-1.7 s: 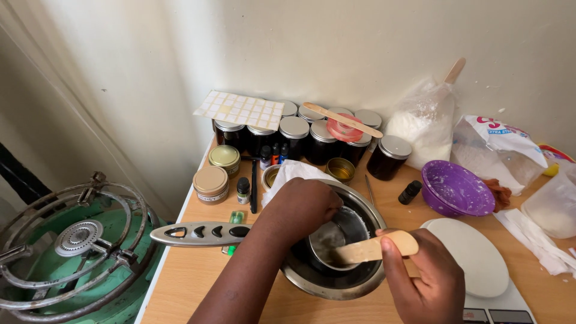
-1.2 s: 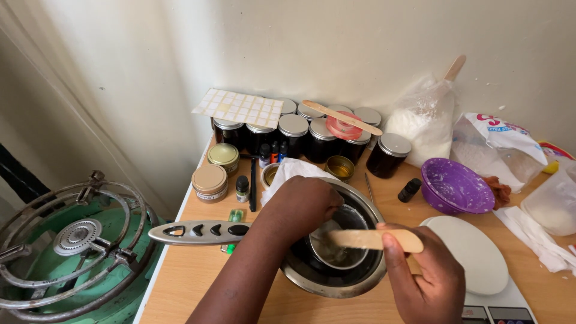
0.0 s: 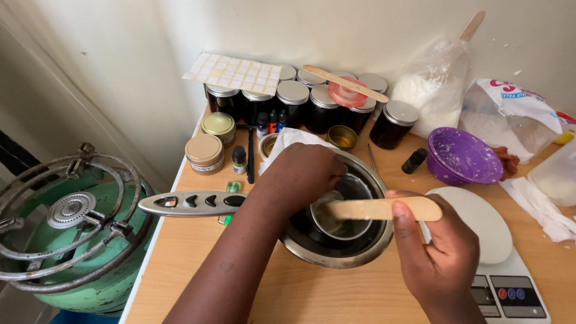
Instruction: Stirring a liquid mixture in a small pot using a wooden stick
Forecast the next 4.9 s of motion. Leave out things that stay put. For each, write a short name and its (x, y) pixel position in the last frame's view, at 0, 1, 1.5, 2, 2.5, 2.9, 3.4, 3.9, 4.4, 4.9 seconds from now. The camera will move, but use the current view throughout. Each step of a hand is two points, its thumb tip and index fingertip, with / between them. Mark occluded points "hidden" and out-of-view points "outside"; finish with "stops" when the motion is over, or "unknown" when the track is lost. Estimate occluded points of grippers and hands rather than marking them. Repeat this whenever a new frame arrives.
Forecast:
wooden stirring stick: (382, 210) (384, 213) (394, 200) (380, 215) (386, 205) (388, 212) (385, 216) (389, 206) (383, 218) (390, 206)
right hand: (401, 208)/(392, 195) (398, 207)/(390, 197) (414, 200)/(411, 188) (395, 208)/(386, 201) (407, 204)/(401, 195) (403, 209)/(398, 197) (397, 208)/(386, 205) (406, 206)/(398, 193) (395, 211)/(384, 206) (406, 205)/(400, 193)

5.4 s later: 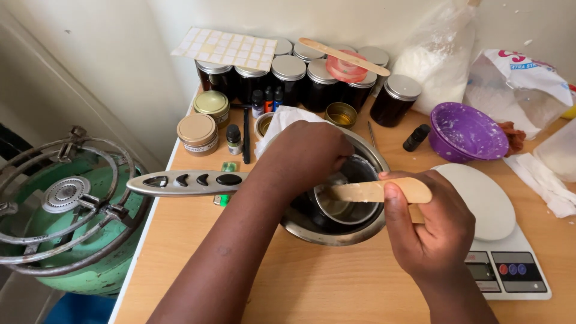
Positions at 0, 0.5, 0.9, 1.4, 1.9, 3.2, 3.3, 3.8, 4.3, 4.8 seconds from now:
right hand: (394, 187)/(385, 182) (386, 194)/(380, 186) (385, 195)/(378, 185) (399, 187)/(394, 188) (394, 186)/(390, 174) (392, 193)/(383, 186) (392, 191)/(384, 186) (398, 191)/(389, 183) (391, 193)/(385, 185) (401, 188)/(397, 180)

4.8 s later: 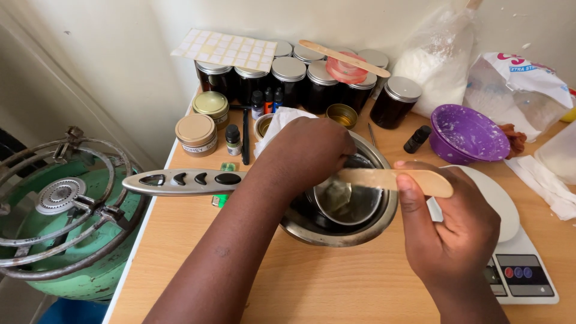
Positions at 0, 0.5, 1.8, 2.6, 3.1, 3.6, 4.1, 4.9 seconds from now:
wooden stirring stick: (392, 180) (386, 190) (384, 190) (391, 176) (380, 193) (389, 179) (379, 192) (387, 186)
right hand: (407, 179)/(403, 170) (397, 181)/(389, 175) (396, 180)/(389, 175) (407, 174)/(401, 167) (391, 185)/(383, 179) (405, 178)/(400, 168) (388, 188)/(380, 179) (400, 178)/(393, 173)

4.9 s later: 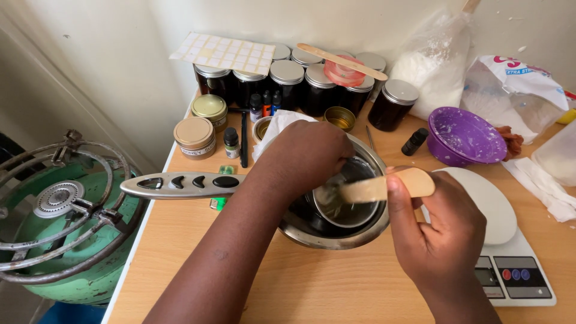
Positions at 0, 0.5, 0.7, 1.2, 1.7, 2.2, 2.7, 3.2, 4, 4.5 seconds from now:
wooden stirring stick: (384, 188) (380, 190) (387, 183) (378, 193) (378, 196) (387, 181) (379, 190) (385, 186) (375, 198) (383, 183)
right hand: (397, 180)/(390, 176) (392, 186)/(383, 176) (400, 179)/(396, 173) (389, 191)/(383, 179) (388, 187)/(381, 182) (403, 179)/(398, 169) (391, 187)/(384, 174) (399, 179)/(393, 175) (382, 192)/(375, 186) (396, 179)/(389, 173)

